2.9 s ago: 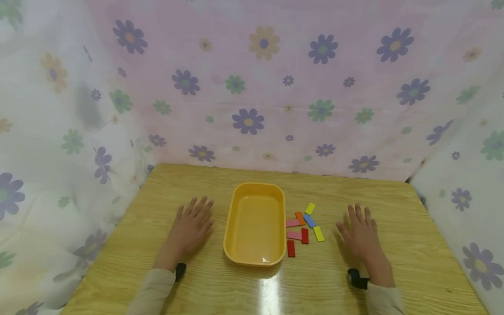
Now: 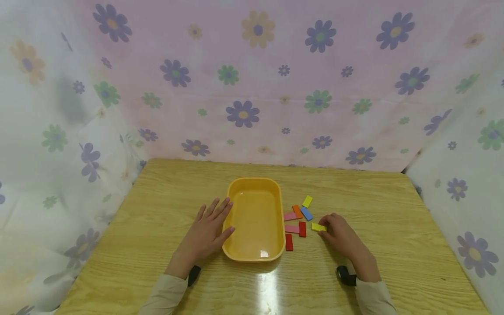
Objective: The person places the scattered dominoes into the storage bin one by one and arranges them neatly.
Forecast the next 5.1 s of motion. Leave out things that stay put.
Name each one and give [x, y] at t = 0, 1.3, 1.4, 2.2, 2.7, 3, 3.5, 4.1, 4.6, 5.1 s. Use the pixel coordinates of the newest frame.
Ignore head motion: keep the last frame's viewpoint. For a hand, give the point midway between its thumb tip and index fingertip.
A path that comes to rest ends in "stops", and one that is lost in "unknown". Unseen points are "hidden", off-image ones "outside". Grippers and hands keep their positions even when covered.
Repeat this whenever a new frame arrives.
yellow domino: [319, 227] [317, 225] [317, 225] [306, 225] [303, 225] [297, 226] [292, 224] [287, 219] [281, 212] [272, 204]
right hand: [314, 230] [312, 228] [311, 228] [301, 227] [299, 226] [295, 226] [292, 222] [290, 216] [283, 209] [275, 200]

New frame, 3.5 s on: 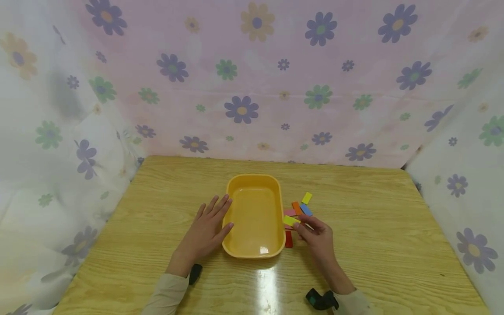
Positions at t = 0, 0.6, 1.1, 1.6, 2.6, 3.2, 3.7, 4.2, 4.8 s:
yellow domino: [291, 221] [287, 216] [281, 209] [271, 202] [249, 179] [243, 194] stops
right hand: [291, 219] [289, 213] [283, 206] [274, 197] [248, 176] [242, 190] [242, 193] stops

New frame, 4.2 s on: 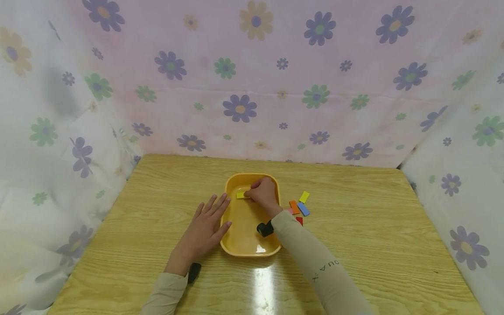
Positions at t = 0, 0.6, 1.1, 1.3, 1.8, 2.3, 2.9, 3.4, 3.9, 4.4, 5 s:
right hand: [242, 192] [243, 193] [243, 193] [244, 193] [244, 194] [249, 181] [286, 185] [300, 197] [302, 206] stops

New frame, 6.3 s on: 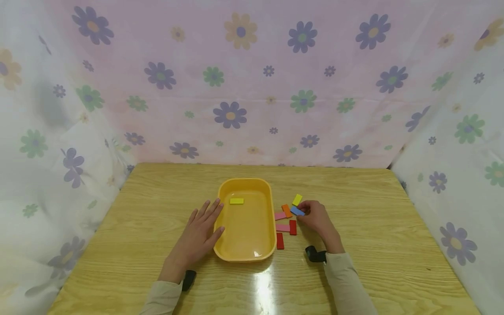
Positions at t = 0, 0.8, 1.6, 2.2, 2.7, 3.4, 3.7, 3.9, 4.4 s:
blue domino: [298, 211] [301, 209] [292, 212] [284, 212] [278, 210] [262, 207] [255, 205] [252, 202] [245, 195]
right hand: [292, 214] [297, 210] [291, 210] [284, 211] [278, 208] [262, 205] [257, 203] [253, 200] [245, 194]

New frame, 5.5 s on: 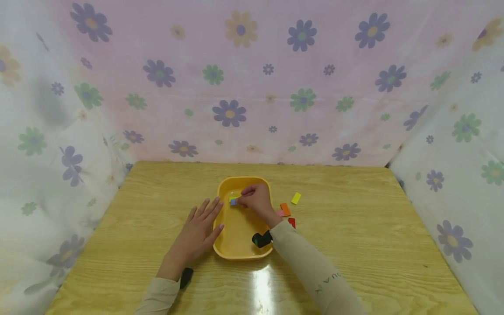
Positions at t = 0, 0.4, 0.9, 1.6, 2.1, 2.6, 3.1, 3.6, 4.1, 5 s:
right hand: [234, 198] [234, 203] [234, 204] [234, 204] [234, 203] [235, 201] [237, 187] [259, 179] [285, 188] [296, 194]

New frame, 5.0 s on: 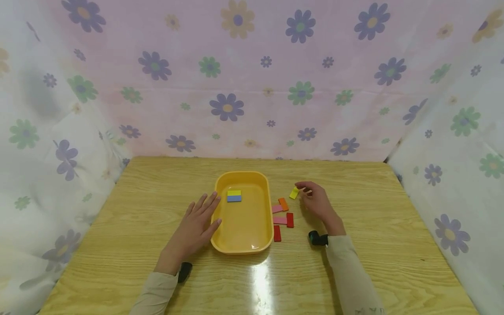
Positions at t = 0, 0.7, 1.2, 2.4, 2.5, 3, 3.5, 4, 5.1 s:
yellow domino: [295, 192] [291, 192] [291, 192] [292, 194] [292, 193] [291, 192] [285, 198] [278, 203] [268, 204]
right hand: [294, 190] [289, 193] [288, 195] [288, 195] [288, 196] [287, 195] [282, 197] [277, 201] [269, 201]

